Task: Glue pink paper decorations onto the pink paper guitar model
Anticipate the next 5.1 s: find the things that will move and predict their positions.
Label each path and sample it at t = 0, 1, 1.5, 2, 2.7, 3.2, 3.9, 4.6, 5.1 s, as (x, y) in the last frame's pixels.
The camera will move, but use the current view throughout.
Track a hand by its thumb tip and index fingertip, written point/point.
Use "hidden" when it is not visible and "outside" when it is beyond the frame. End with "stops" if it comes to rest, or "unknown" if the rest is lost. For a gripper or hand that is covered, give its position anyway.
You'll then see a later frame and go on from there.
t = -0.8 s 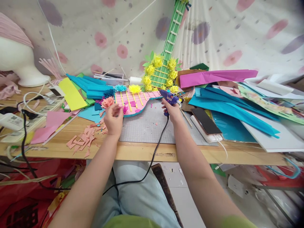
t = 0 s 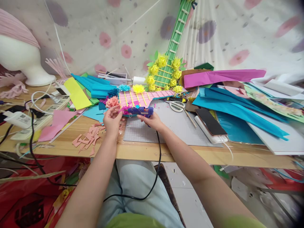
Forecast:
blue hot glue gun: (142, 111) (144, 111) (175, 100) (174, 102) (171, 107) stops
left hand: (123, 111)/(117, 107) (125, 112)/(120, 108) (121, 108)/(115, 105) (115, 105)/(108, 100) (115, 106)/(109, 102) (118, 109)/(114, 104) (122, 113)/(121, 105) (123, 113)/(118, 104) (123, 108)/(120, 104)
right hand: (137, 116)/(140, 118) (137, 115)/(140, 117) (169, 101)/(170, 105) unknown

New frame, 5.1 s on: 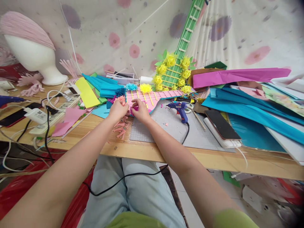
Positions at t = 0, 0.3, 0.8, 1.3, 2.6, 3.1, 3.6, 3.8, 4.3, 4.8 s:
blue hot glue gun: (180, 107) (180, 107) (180, 107) (180, 107) (180, 107) (175, 109) (169, 111) (167, 112) (167, 111) (170, 108)
small magenta paper piece: hidden hidden hidden hidden hidden (152, 118) (145, 117) stops
left hand: (129, 107)/(127, 103) (129, 105)/(129, 105) (130, 106)/(129, 107) (120, 98)/(116, 92) (143, 107)/(144, 100) (149, 119)/(151, 114) (146, 118)/(138, 115) stops
right hand: (133, 109)/(131, 103) (133, 109)/(131, 103) (133, 109)/(131, 103) (143, 91)/(143, 90) (183, 104)/(185, 103) unknown

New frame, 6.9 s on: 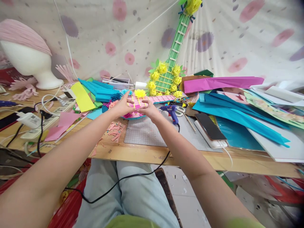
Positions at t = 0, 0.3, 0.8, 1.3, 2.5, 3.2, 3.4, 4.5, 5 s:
small magenta paper piece: (137, 107) (137, 108) (137, 112) (132, 112) (132, 111) (131, 111) hidden hidden hidden
left hand: (138, 110)/(130, 88) (136, 112)/(135, 90) (133, 114)/(134, 112) (129, 112)/(129, 112) (129, 112)/(129, 111) (129, 111)/(129, 110) (127, 106)/(128, 105) (141, 114)/(142, 114) (140, 111)/(142, 108)
right hand: (137, 111)/(141, 101) (137, 112)/(138, 109) (141, 112)/(141, 112) (135, 115)/(135, 113) (134, 114)/(134, 112) (130, 114)/(132, 110) (131, 112)/(133, 107) (187, 101)/(181, 107) (182, 103)/(173, 109)

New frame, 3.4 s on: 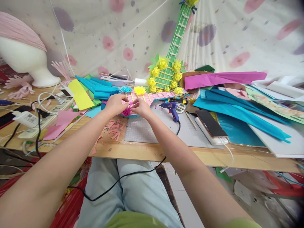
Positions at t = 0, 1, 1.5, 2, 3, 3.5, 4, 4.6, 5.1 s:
blue hot glue gun: (172, 107) (172, 107) (172, 107) (172, 106) (172, 105) (176, 103) (176, 103) (165, 109) (163, 112)
left hand: (127, 104)/(128, 103) (141, 112)/(142, 111) (140, 108)/(142, 105) (141, 109)/(143, 106) (138, 106)/(140, 104) (138, 113)/(142, 113) (137, 118)/(142, 115) (141, 115)/(140, 112) (141, 116)/(137, 113)
right hand: (131, 110)/(133, 105) (188, 98)/(182, 104) (183, 100)/(173, 106) (173, 102)/(170, 106) (168, 110)/(171, 108) (171, 108)/(172, 109) (171, 107)/(173, 108) (159, 115)/(161, 118) (156, 118)/(160, 119)

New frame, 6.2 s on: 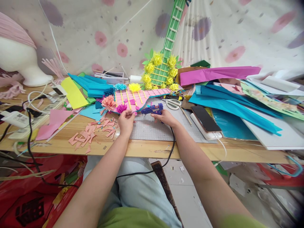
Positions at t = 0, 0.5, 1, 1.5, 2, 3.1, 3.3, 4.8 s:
blue hot glue gun: (155, 110) (164, 103) stops
small magenta paper piece: (135, 113) (137, 114) (139, 116) (137, 113) (121, 100) (124, 108) (127, 110) (123, 108)
left hand: (136, 113)/(132, 111) (137, 114)/(134, 111) (138, 116)/(135, 110) (133, 113)/(128, 110) (120, 100)/(112, 95) (124, 118)/(126, 106) (125, 118)/(128, 107) (122, 108)/(122, 104)
right hand: (149, 115)/(154, 116) (158, 107)/(161, 111) (162, 106)/(169, 104) (161, 102)/(163, 97) (139, 108)/(139, 108) (127, 119)/(129, 111) (127, 120)/(128, 112) (124, 111)/(129, 110)

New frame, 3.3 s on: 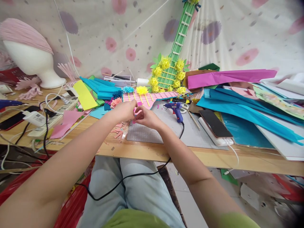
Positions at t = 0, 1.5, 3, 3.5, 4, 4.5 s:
left hand: (133, 120)/(136, 110) (130, 110)/(130, 106) (126, 102)/(127, 98) (146, 118)/(143, 120) (144, 115)/(143, 119) (151, 122)/(149, 121)
right hand: (134, 122)/(136, 114) (131, 113)/(136, 112) (174, 93)/(175, 92) (194, 102)/(185, 105) (192, 103)/(185, 104) (149, 117)/(152, 112)

